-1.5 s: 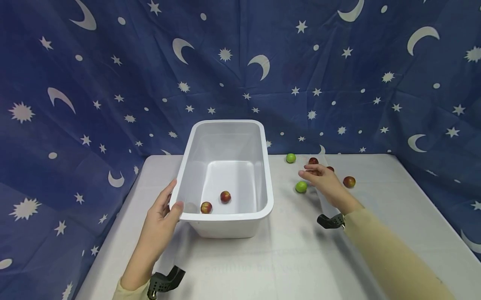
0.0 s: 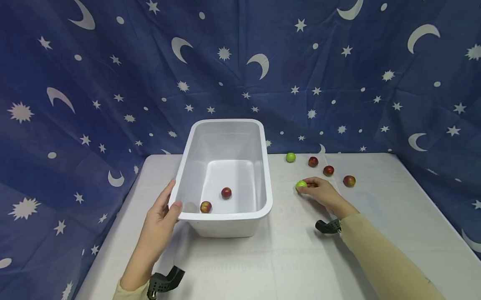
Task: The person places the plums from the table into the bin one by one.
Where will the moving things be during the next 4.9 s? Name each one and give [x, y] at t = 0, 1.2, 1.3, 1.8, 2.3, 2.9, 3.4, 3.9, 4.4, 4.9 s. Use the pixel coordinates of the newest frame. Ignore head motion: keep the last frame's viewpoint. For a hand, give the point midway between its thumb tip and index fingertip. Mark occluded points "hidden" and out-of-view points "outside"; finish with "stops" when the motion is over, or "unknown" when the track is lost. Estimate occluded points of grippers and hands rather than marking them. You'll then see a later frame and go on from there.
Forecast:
green plum: [301, 186] [304, 175] [303, 172] [293, 155] [281, 143] [252, 131] [231, 134] [224, 147] [224, 155] [223, 159]
right hand: [300, 185] [302, 175] [301, 172] [291, 154] [277, 143] [249, 132] [228, 135] [222, 148] [221, 156] [220, 161]

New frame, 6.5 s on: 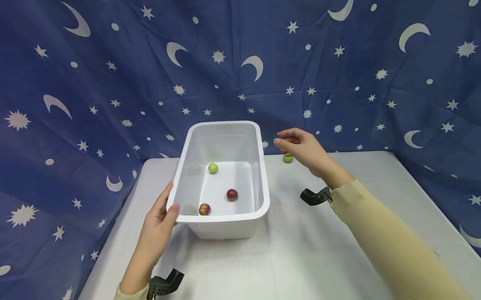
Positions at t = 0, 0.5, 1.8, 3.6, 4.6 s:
red-yellow plum: hidden hidden [345, 181] [346, 178] [304, 149]
right hand: [275, 139] [311, 151] [348, 171] [347, 176] [301, 148]

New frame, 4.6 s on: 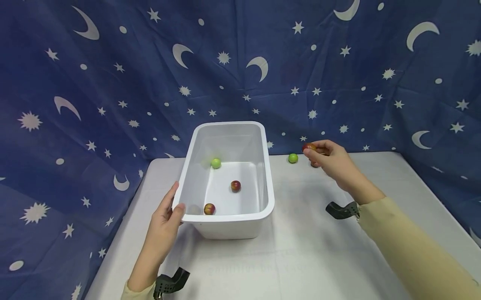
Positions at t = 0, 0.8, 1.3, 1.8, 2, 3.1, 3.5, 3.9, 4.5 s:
red-yellow plum: [309, 149] [262, 138] [236, 137] [221, 143] [220, 148] [224, 159] [217, 208] stops
right hand: [306, 148] [261, 138] [237, 138] [221, 144] [220, 148] [224, 162] [223, 156] [241, 140] [302, 144]

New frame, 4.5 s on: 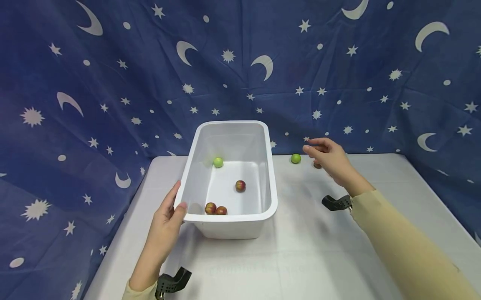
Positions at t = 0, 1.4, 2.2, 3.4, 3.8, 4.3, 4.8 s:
red plum: hidden [334, 171] [335, 172] [326, 160] [312, 151] [295, 145] [275, 136]
right hand: [306, 144] [337, 168] [335, 171] [325, 159] [310, 150] [292, 145] [272, 137]

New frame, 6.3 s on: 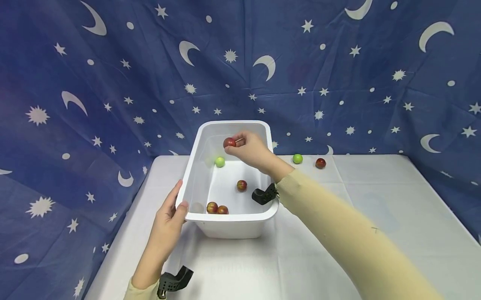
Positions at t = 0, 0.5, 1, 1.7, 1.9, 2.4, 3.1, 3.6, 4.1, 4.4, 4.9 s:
red plum: [230, 144] [223, 157] [223, 165] [238, 206] stops
right hand: [228, 146] [225, 159] [225, 168] [237, 148] [258, 141] [295, 147] [318, 154] [322, 159] [322, 162] [321, 164] [318, 167]

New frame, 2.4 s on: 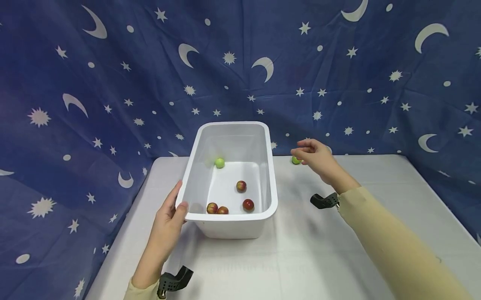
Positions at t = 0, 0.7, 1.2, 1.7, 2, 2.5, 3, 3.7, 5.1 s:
dark red plum: [318, 163] [318, 163] [320, 162] [319, 162] [318, 164] [317, 169] [300, 158] [279, 144] [226, 148]
right hand: [293, 147] [317, 154] [321, 159] [321, 162] [320, 164] [317, 168] [298, 157] [278, 143] [226, 149]

